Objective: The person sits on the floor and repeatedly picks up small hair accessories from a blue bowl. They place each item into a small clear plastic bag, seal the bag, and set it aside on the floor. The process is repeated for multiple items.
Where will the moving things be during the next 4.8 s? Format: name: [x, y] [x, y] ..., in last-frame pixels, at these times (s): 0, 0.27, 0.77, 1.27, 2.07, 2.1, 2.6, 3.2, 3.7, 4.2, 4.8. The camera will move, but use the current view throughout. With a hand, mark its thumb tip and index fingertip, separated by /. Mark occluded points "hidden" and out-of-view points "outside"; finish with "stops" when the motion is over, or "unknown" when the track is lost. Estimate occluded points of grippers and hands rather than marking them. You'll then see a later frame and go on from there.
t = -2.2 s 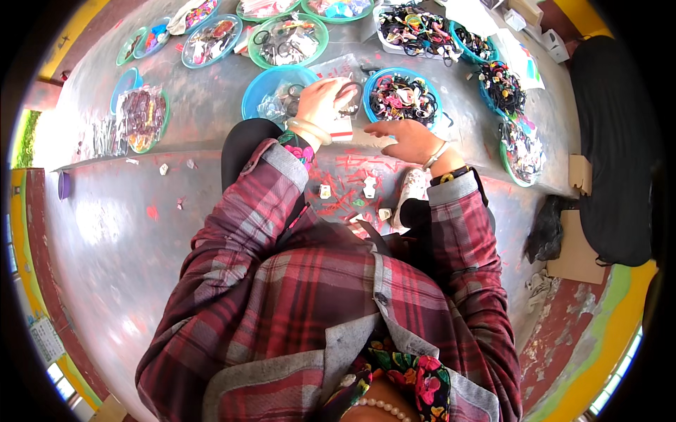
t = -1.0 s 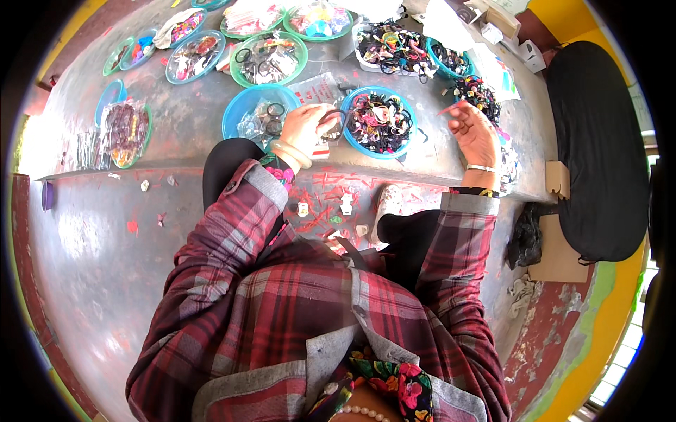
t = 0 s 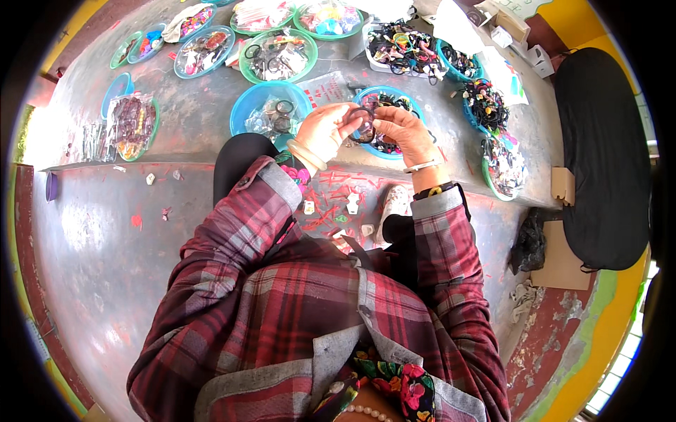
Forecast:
black hair tie in a clear bag: [361, 124] [362, 128] [363, 132] [359, 134] [358, 146] [358, 146] [357, 131] [363, 130] [364, 135] [366, 134] [359, 131]
left hand: [342, 106]/[356, 106] [343, 107]/[358, 108] [351, 112]/[360, 112] [355, 113]/[365, 117] [357, 121]/[365, 125] [357, 122]/[366, 125] [345, 108]/[354, 111] [354, 113]/[361, 112] [352, 112]/[363, 114] [348, 110]/[366, 112] [350, 111]/[358, 112]
right hand: [378, 121]/[377, 112] [375, 120]/[375, 116] [374, 119]/[378, 108] [370, 129]/[370, 117] [367, 152]/[360, 142] [367, 152]/[360, 142] [368, 127]/[369, 117] [376, 117]/[374, 117] [377, 120]/[373, 112] [382, 121]/[375, 116] [379, 113]/[376, 106]

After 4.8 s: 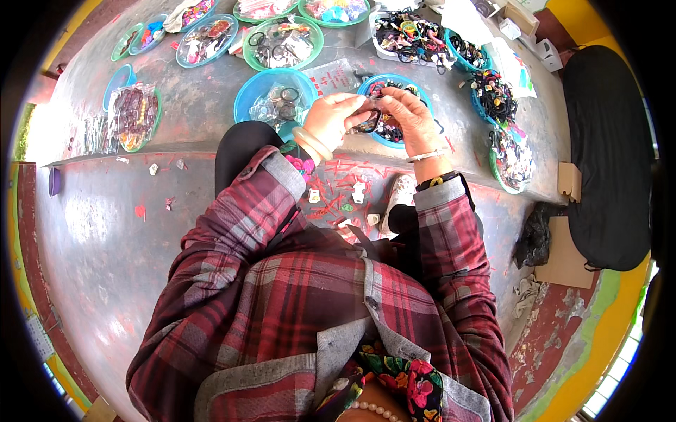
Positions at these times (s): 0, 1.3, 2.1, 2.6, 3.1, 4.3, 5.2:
black hair tie in a clear bag: [367, 118] [324, 99] [283, 117] stops
stack of clear bags with red strips: hidden [331, 126] [331, 126] [330, 122] [338, 116] [369, 128] [372, 130]
left hand: [358, 98]/[366, 100] [314, 87]/[322, 92] [332, 132]/[323, 136] [334, 131]/[313, 125] [340, 126]/[334, 125] [372, 124]/[379, 123] [373, 124]/[382, 124]
right hand: [387, 101]/[383, 93] [396, 94]/[386, 97] [395, 97]/[383, 102] [395, 100]/[384, 106] [396, 102]/[386, 107] [383, 111]/[385, 92] [384, 109]/[385, 94]

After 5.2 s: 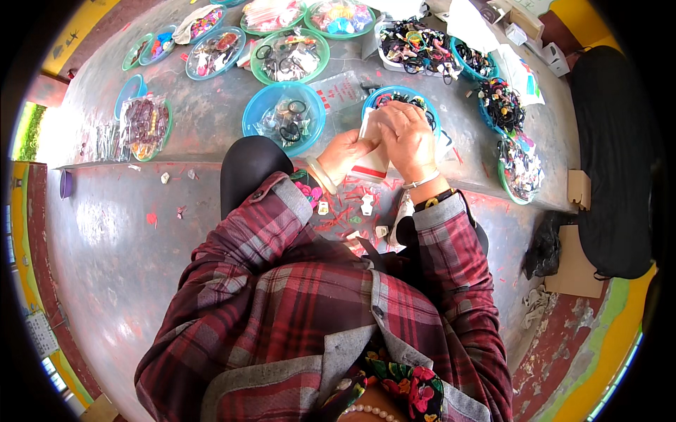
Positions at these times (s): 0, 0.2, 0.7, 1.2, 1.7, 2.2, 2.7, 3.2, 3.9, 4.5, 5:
right hand: [387, 124]/[387, 109] [388, 124]/[388, 109] [385, 121]/[390, 109] [384, 123]/[386, 118] [386, 122]/[387, 115] [386, 129]/[382, 113] [384, 125]/[383, 112] [387, 124]/[387, 116] [384, 128]/[390, 122] [376, 139]/[369, 123] [379, 133]/[377, 124]

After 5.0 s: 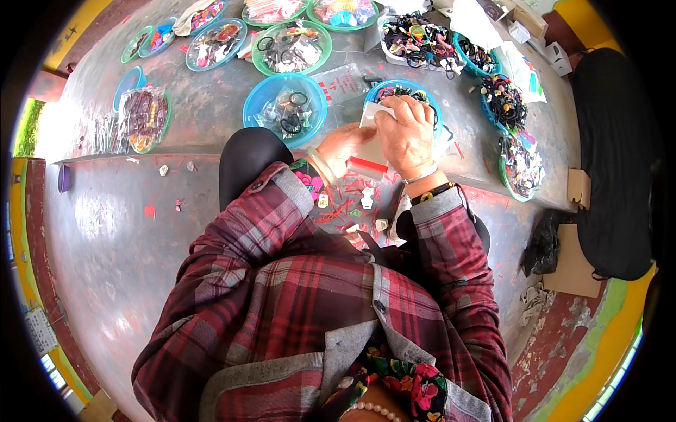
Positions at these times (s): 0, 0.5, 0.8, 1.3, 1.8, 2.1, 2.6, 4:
single small clear plastic bag: hidden hidden hidden hidden hidden hidden [400, 112] [388, 118]
left hand: [372, 129]/[382, 131] [375, 131]/[385, 132] [375, 127]/[385, 128] [379, 133]/[387, 134] [382, 148]/[390, 139] [381, 153]/[387, 144] [370, 151]/[376, 142] [372, 108]/[379, 108]
right hand: [383, 125]/[381, 116] [383, 123]/[388, 119] [385, 126]/[384, 121] [385, 127]/[382, 120] [388, 122]/[387, 118] [392, 118]/[392, 117] [413, 107]/[413, 110] [403, 112]/[405, 112]

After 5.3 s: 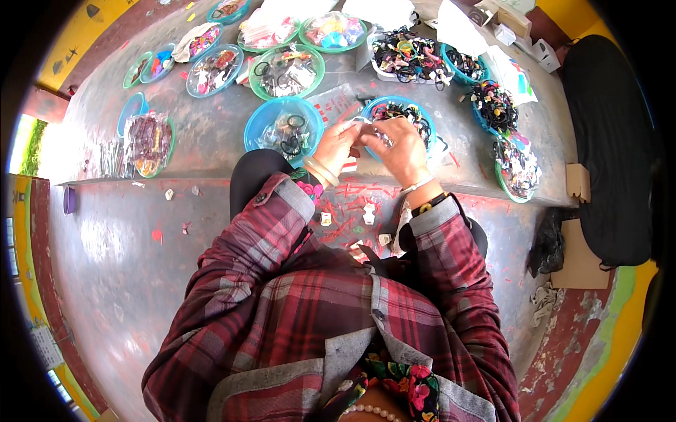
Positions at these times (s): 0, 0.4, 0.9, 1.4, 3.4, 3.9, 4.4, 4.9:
single small clear plastic bag: [369, 131] [376, 135] [378, 131] [377, 130] [361, 114] [372, 125] stops
left hand: [359, 127]/[370, 129] [370, 135]/[375, 138] [367, 132]/[373, 134] [366, 133]/[373, 135] [361, 127]/[371, 131] [365, 130]/[373, 130] [367, 136]/[373, 135] [367, 139]/[371, 138]
right hand: [368, 140]/[377, 128] [384, 138]/[383, 137] [383, 135]/[385, 135] [382, 136]/[385, 136] [376, 135]/[387, 123] [380, 138]/[382, 137] [377, 141]/[379, 139] [380, 135]/[382, 122]

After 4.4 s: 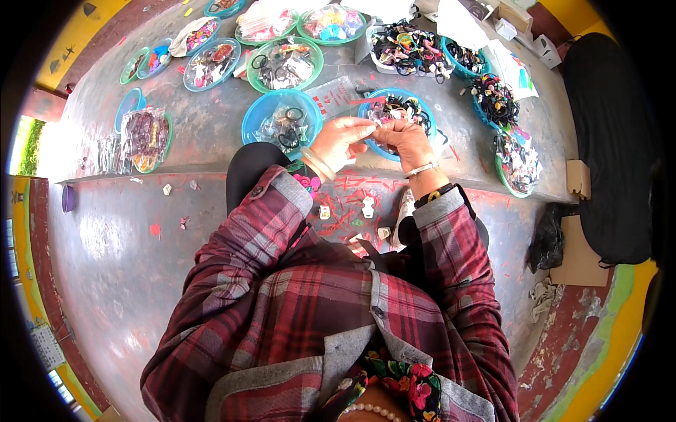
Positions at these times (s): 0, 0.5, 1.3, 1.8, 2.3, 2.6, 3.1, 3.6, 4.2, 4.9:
single small clear plastic bag: [374, 118] [369, 121] [376, 126] [380, 135] [379, 128] stops
right hand: [376, 133]/[378, 131] [380, 127]/[382, 114] [386, 124]/[384, 129] [389, 129]/[384, 136] [394, 121]/[385, 128] [394, 121]/[384, 128] [394, 121]/[382, 125] [391, 124]/[379, 129] [393, 119]/[380, 122] [397, 117]/[378, 122]

